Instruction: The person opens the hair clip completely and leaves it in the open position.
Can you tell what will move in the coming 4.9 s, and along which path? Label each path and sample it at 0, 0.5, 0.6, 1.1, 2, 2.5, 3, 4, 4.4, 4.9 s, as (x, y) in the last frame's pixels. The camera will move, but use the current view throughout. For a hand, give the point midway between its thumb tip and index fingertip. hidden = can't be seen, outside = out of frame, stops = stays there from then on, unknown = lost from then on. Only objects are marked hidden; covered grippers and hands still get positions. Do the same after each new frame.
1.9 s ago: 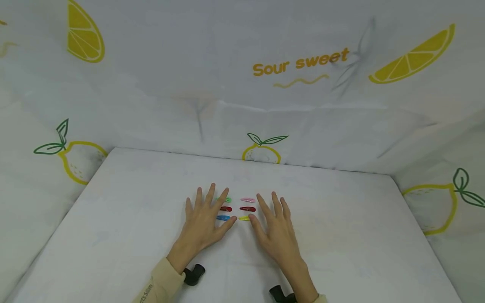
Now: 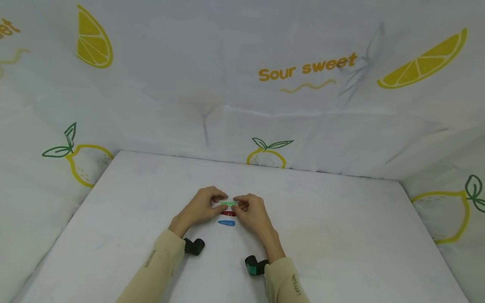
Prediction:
green snap hair clip: (228, 204) (227, 204) (228, 204) (229, 203) (228, 201) (233, 211) (237, 216) (238, 222) stops
left hand: (232, 204) (231, 205) (231, 205) (231, 205) (232, 203) (236, 215) (240, 219) (241, 224) stops
right hand: (239, 205) (237, 205) (237, 205) (235, 205) (235, 203) (240, 214) (245, 219) (246, 226) stops

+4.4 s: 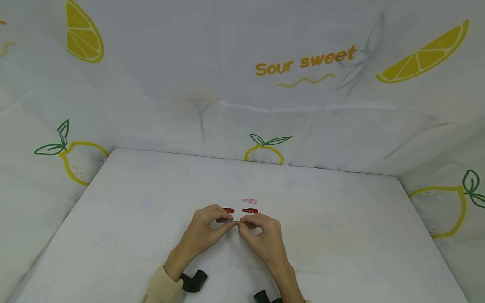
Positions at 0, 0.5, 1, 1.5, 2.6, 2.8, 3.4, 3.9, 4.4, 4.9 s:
green snap hair clip: (236, 221) (237, 221) (237, 221) (236, 220) (236, 219) (236, 219) (235, 220) (231, 224) (229, 227) (228, 231)
left hand: (239, 224) (240, 225) (240, 224) (240, 224) (240, 224) (239, 224) (236, 225) (235, 227) (230, 232) (229, 235)
right hand: (245, 225) (245, 225) (245, 225) (245, 224) (246, 224) (246, 225) (245, 222) (241, 228) (239, 232) (237, 235)

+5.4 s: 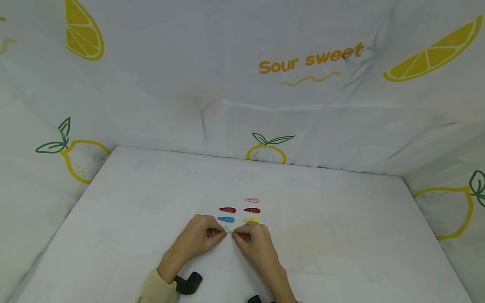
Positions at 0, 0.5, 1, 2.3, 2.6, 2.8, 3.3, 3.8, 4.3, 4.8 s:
left hand: (231, 236) (231, 236) (230, 236) (229, 230) (225, 220) (226, 214) (228, 210) (230, 210) stops
right hand: (238, 236) (239, 237) (239, 237) (240, 230) (240, 222) (240, 217) (238, 213) stops

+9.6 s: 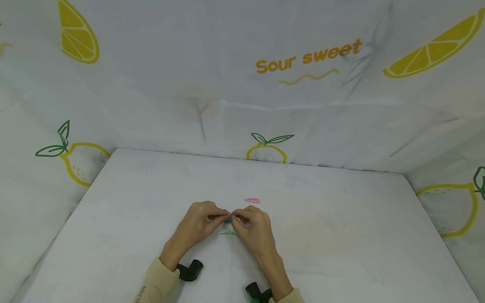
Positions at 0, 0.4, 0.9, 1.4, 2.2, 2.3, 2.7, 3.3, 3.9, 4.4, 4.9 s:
dark red snap hair clip: (230, 214) (230, 214) (229, 215) (228, 217) (228, 228) (228, 231) (229, 241) stops
left hand: (233, 219) (232, 218) (232, 219) (229, 222) (230, 233) (229, 236) (229, 245) (229, 247) (228, 242) (225, 227) (224, 220)
right hand: (237, 218) (239, 216) (238, 222) (239, 224) (239, 234) (239, 236) (239, 246) (239, 248) (240, 246) (240, 232) (237, 221)

